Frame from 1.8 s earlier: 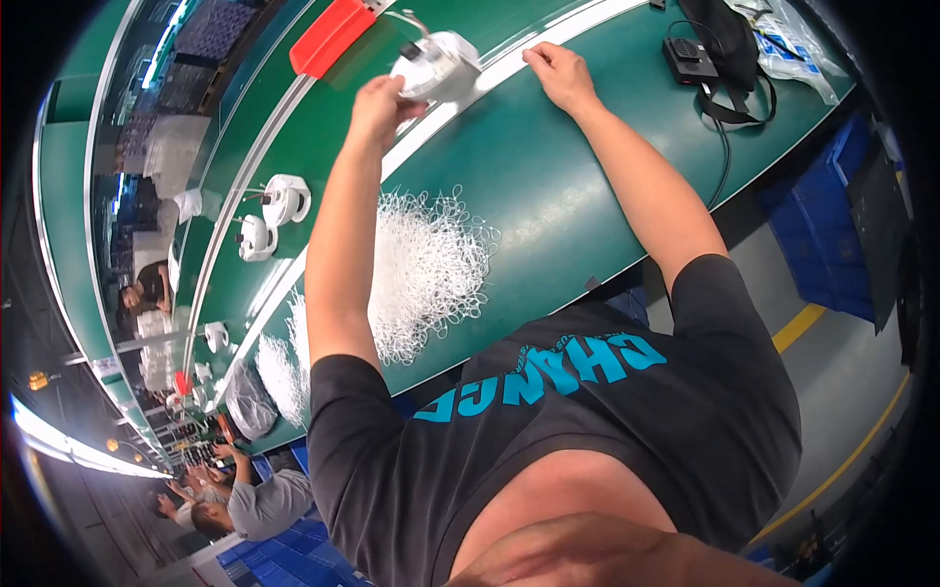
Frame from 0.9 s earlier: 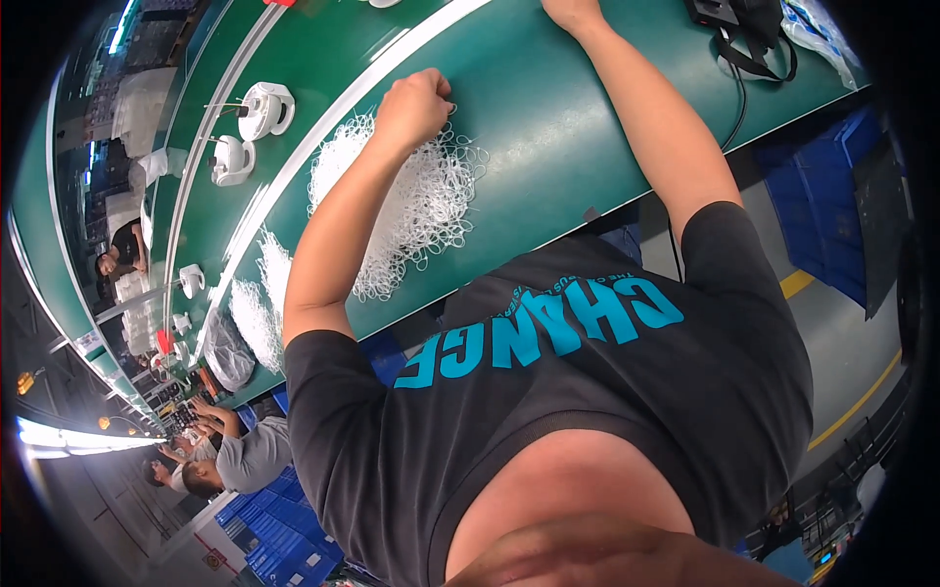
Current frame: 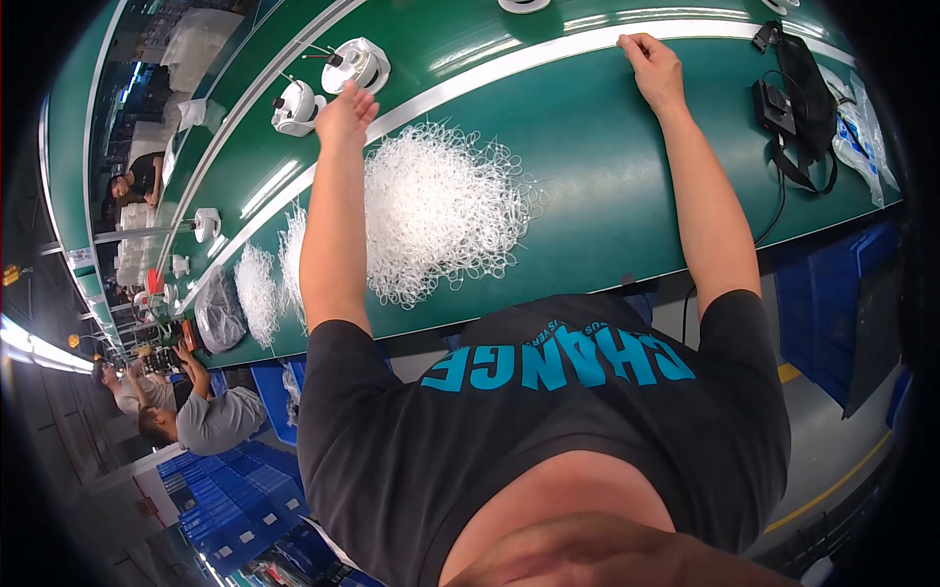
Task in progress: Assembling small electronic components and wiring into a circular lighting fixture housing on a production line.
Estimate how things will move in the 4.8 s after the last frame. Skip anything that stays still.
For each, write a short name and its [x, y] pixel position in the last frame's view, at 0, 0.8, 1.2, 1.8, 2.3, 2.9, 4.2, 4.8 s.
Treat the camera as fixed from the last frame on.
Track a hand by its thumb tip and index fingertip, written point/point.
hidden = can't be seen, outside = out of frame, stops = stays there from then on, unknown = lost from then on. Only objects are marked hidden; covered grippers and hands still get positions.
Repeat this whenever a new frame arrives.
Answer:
white round housing with wires: [298, 107] [580, 83] [629, 112] [647, 118] [650, 118] [643, 123] [641, 105] outside
small white elastic ring: hidden hidden hidden [560, 28] [583, 46] hidden hidden hidden
left hand: [351, 80]/[358, 89] [524, 93]/[531, 93] [571, 114]/[558, 122] [558, 31]/[556, 23] [580, 50]/[579, 40] [585, 70]/[576, 70] [570, 81]/[559, 82] outside/[527, 6]
right hand: [622, 37]/[624, 44] [589, 55]/[578, 48] [597, 50]/[590, 51] [598, 52]/[592, 53] [599, 57]/[594, 51] [594, 65]/[586, 53] [659, 16]/[650, 22] [647, 27]/[648, 35]

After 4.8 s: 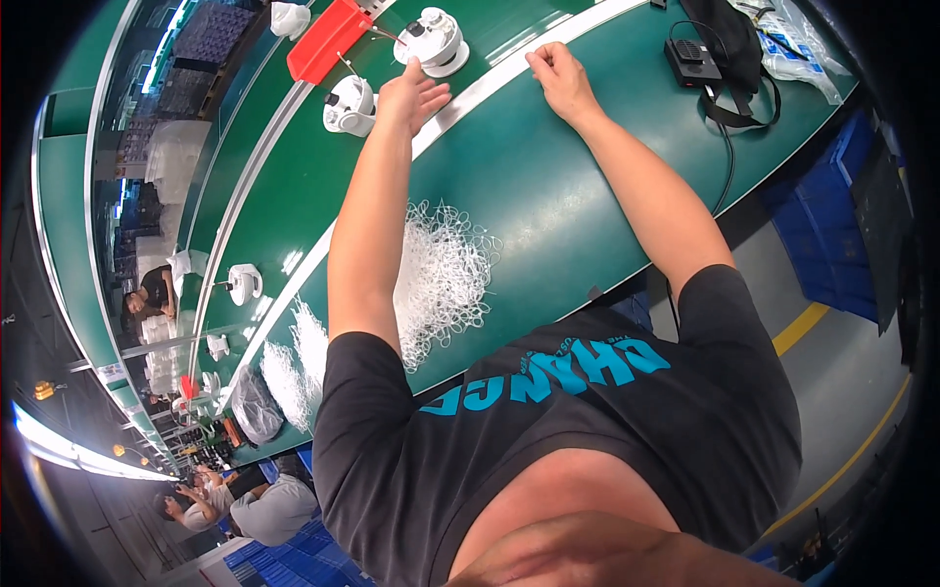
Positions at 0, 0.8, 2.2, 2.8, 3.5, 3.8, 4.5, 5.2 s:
white round housing with wires: [350, 106] [370, 109] [497, 168] [499, 167] [499, 166] [506, 161] stops
small white elastic ring: hidden hidden hidden hidden [410, 174] [437, 114] [474, 115] hidden
left hand: [411, 63]/[425, 77] [368, 129]/[370, 111] [438, 198]/[430, 198] [448, 219]/[448, 208] [406, 172]/[407, 169] [437, 122]/[430, 109] [472, 115]/[468, 112] [471, 129]/[472, 125]
right hand: [529, 52]/[536, 59] [499, 86]/[500, 85] [489, 101]/[478, 100] [492, 99]/[481, 97] [480, 120]/[473, 113] [482, 113]/[477, 108] [483, 115]/[478, 109] [490, 102]/[490, 105]

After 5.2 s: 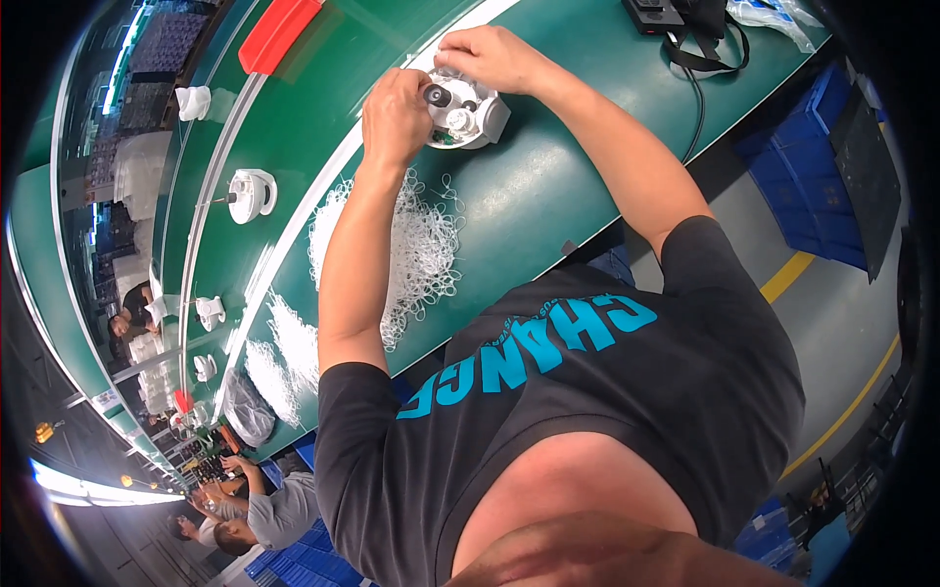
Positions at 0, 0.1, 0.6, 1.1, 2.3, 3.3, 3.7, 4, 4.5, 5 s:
white round housing with wires: [464, 110] [465, 111] [461, 115] [457, 108] hidden hidden hidden outside stops
white round housing with wires: [251, 195] [251, 195] [251, 195] [251, 195] [251, 195] [251, 195] [251, 195] [258, 104] [401, 100] [475, 126]
left hand: [424, 87]/[424, 83] [426, 88]/[424, 84] [420, 88]/[414, 85] [424, 106]/[430, 112] [453, 177]/[444, 163] [367, 140]/[369, 134] [282, 125]/[289, 124] [295, 101]/[300, 98] [392, 111]/[404, 109] [433, 126]/[441, 132]
right hand: [442, 57]/[442, 62] [448, 73]/[446, 68] [451, 79]/[449, 71] [465, 2]/[457, 11] [464, 41]/[470, 38] [460, 41]/[467, 40] [455, 35]/[464, 33] [456, 24]/[462, 23] [427, 39]/[429, 47] [433, 63]/[428, 65]

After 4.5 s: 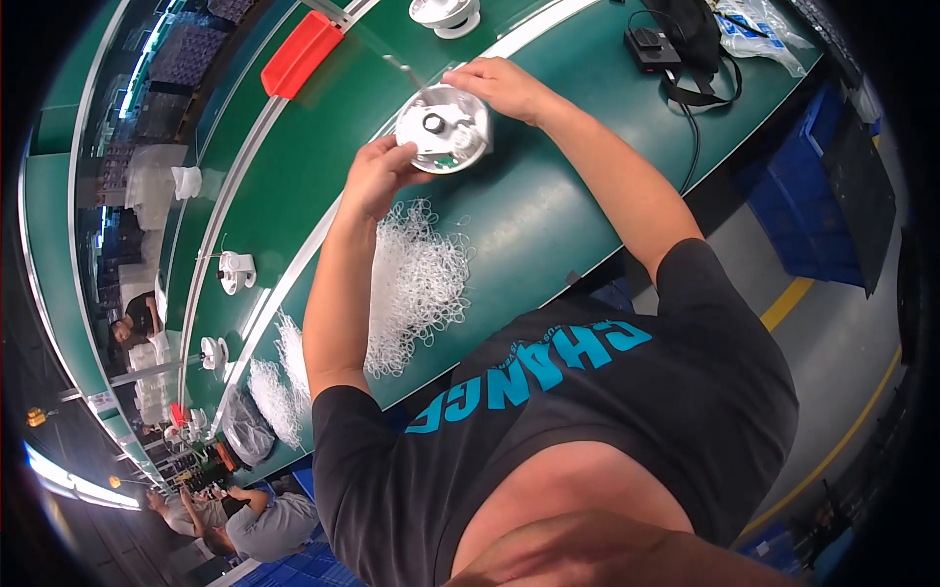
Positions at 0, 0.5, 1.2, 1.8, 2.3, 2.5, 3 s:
white round housing with wires: [444, 129] [493, 155] [495, 152] [494, 155] stops
small white elastic ring: hidden hidden [423, 97] [444, 101] [447, 102] [447, 102] hidden
left hand: [414, 143]/[424, 142] [451, 159]/[458, 165] [420, 101]/[413, 93] [442, 106]/[436, 93] [447, 108]/[442, 98] [444, 106]/[441, 97] [453, 108]/[447, 107]
right hand: [448, 78]/[449, 85] [454, 100]/[448, 103] [456, 98]/[454, 105] [460, 107]/[454, 108] [461, 103]/[456, 105] [459, 97]/[456, 102] [454, 101]/[448, 101]

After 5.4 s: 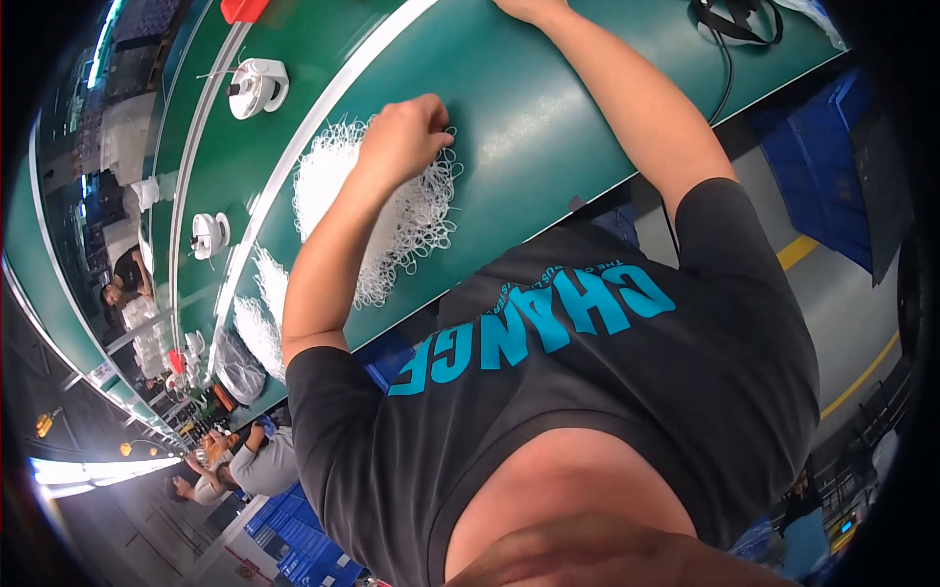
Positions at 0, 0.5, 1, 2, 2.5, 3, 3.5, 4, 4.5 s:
white round housing with wires: [257, 88] [257, 88] [257, 88] [478, 43] [461, 39] [464, 33] [470, 32] [461, 40] [461, 39]
small white elastic ring: hidden [437, 98] hidden hidden [364, 30] outside outside hidden hidden
left hand: [440, 130]/[431, 116] [434, 104]/[429, 99] [234, 94]/[237, 97] [430, 74]/[437, 81] [361, 34]/[361, 31] outside outside [423, 5]/[418, 4] [412, 38]/[424, 22]

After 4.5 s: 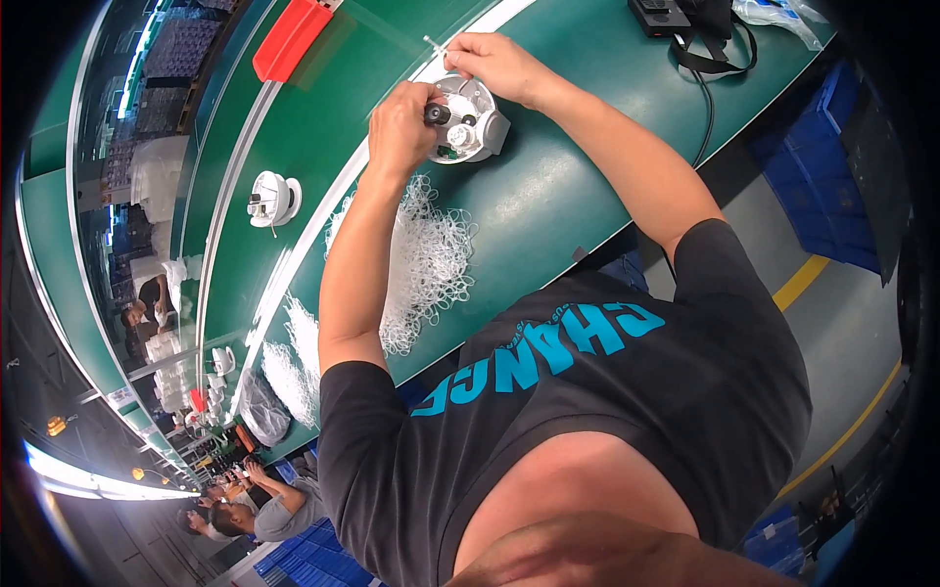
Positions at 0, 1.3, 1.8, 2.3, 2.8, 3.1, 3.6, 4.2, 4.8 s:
white round housing with wires: [461, 120] [393, 49] hidden hidden hidden hidden hidden outside outside
white round housing with wires: [273, 200] [273, 200] [273, 200] [273, 200] [273, 200] [273, 200] [273, 200] [337, 89] [411, 69]
small white elastic ring: hidden hidden hidden [425, 179] [392, 117] [415, 109] [414, 126] hidden hidden
left hand: [428, 111]/[437, 97] [376, 60]/[387, 63] [410, 162]/[400, 157] [415, 176]/[414, 168] [385, 117]/[391, 117] [400, 111]/[408, 108] [409, 133]/[410, 126] [301, 84]/[309, 94] [392, 96]/[398, 90]
right hand: [448, 56]/[450, 67] [477, 40]/[482, 41] [473, 43]/[480, 40] [473, 54]/[481, 49] [420, 106]/[423, 80] [421, 101]/[419, 96] [418, 115]/[413, 112] [444, 93]/[447, 90] [444, 42]/[446, 40]

